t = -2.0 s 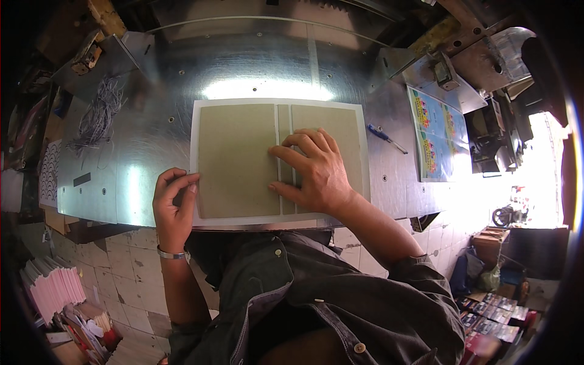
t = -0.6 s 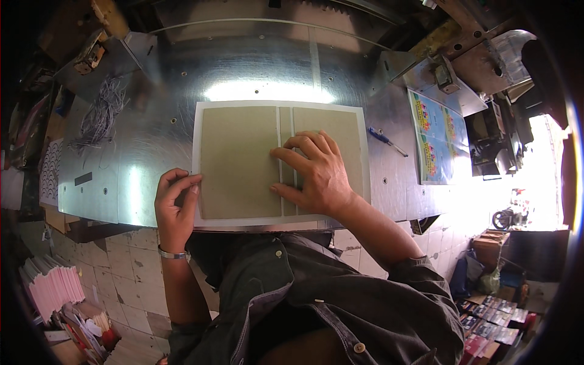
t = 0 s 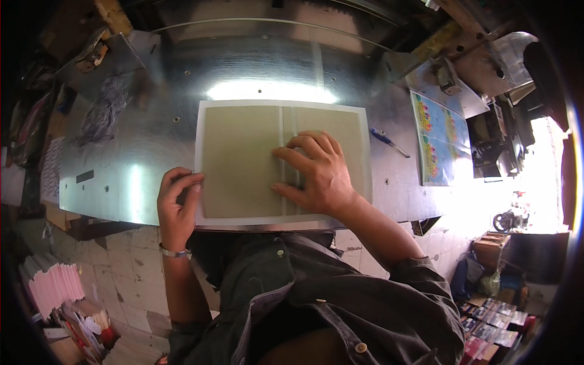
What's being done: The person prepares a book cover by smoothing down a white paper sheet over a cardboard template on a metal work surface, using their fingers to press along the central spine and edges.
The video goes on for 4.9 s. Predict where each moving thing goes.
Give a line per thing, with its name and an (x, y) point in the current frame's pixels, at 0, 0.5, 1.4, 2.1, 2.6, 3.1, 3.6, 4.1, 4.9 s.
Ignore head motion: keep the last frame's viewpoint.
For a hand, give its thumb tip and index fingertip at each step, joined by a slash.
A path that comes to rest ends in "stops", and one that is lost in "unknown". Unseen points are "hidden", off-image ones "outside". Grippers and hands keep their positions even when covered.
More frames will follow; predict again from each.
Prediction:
white paper stack topped with cardboard cover panels: (284, 161) (284, 161) (284, 161) (284, 161) (284, 161) (284, 161) (284, 163) (276, 163) (304, 169)
left hand: (196, 183)/(198, 173) (198, 181)/(199, 165) (209, 191)/(197, 163) (207, 191)/(198, 165) (203, 186)/(193, 161) (181, 204)/(176, 156) (216, 225)/(187, 186) (200, 221)/(175, 179) (239, 223)/(216, 188)
right hand: (279, 184)/(278, 149) (285, 183)/(284, 149) (283, 184)/(281, 150) (280, 184)/(278, 150) (278, 178)/(283, 128) (297, 167)/(307, 113) (359, 225)/(384, 179) (339, 221)/(356, 186) (359, 219)/(377, 199)

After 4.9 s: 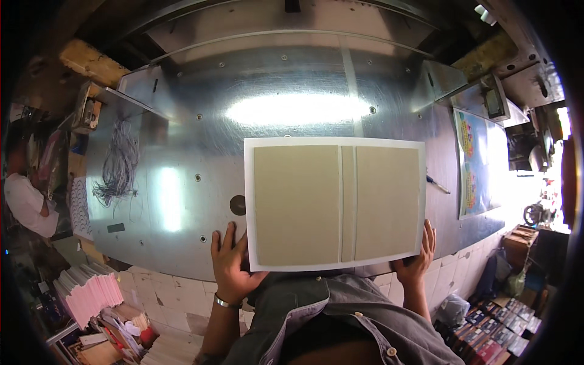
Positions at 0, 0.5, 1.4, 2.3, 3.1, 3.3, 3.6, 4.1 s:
left hand: (275, 262)/(249, 229) (268, 264)/(244, 233) (268, 252)/(244, 222) (261, 266)/(234, 212) (253, 217)/(256, 202) (260, 222)/(260, 206) (263, 231)/(260, 213) (268, 243)/(260, 219)
right hand: (392, 247)/(411, 224) (391, 249)/(409, 226) (389, 240)/(407, 214) (432, 242)/(443, 217) (356, 227)/(349, 210) (354, 228)/(349, 209) (352, 233)/(345, 214) (342, 244)/(335, 228)

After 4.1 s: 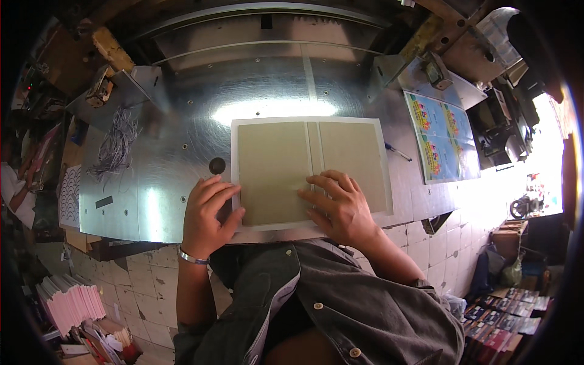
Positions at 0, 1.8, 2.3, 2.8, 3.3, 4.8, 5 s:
left hand: (242, 208)/(236, 185) (239, 225)/(238, 190) (239, 226)/(237, 189) (232, 217)/(237, 189) (240, 216)/(237, 189) stops

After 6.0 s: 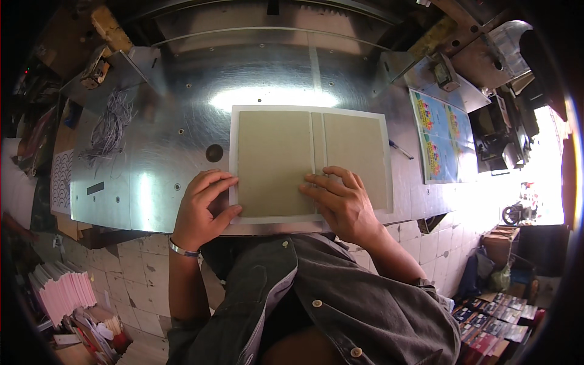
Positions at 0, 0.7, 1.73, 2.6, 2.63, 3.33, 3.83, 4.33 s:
left hand: (238, 206)/(234, 178) (239, 205)/(236, 177) (238, 203)/(235, 177) (237, 201)/(237, 177) (237, 201)/(237, 177) (245, 217)/(238, 178) stops

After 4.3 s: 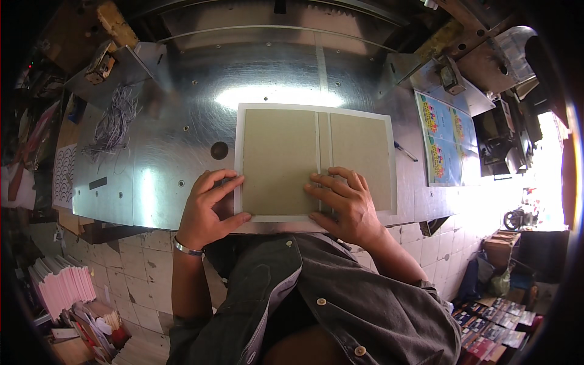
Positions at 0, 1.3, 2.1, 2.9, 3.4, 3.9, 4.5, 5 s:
left hand: (247, 214)/(241, 177) (236, 202)/(233, 170) (287, 172)/(293, 140) (260, 162)/(281, 136) (257, 162)/(279, 136) (265, 165)/(283, 139) (262, 169)/(281, 139) (241, 187)/(239, 173)
right hand: (316, 213)/(309, 186) (316, 213)/(309, 185) (313, 215)/(306, 186) (322, 210)/(308, 195) (329, 204)/(311, 188) (317, 213)/(311, 189) (316, 216)/(309, 190) (313, 225)/(310, 197)

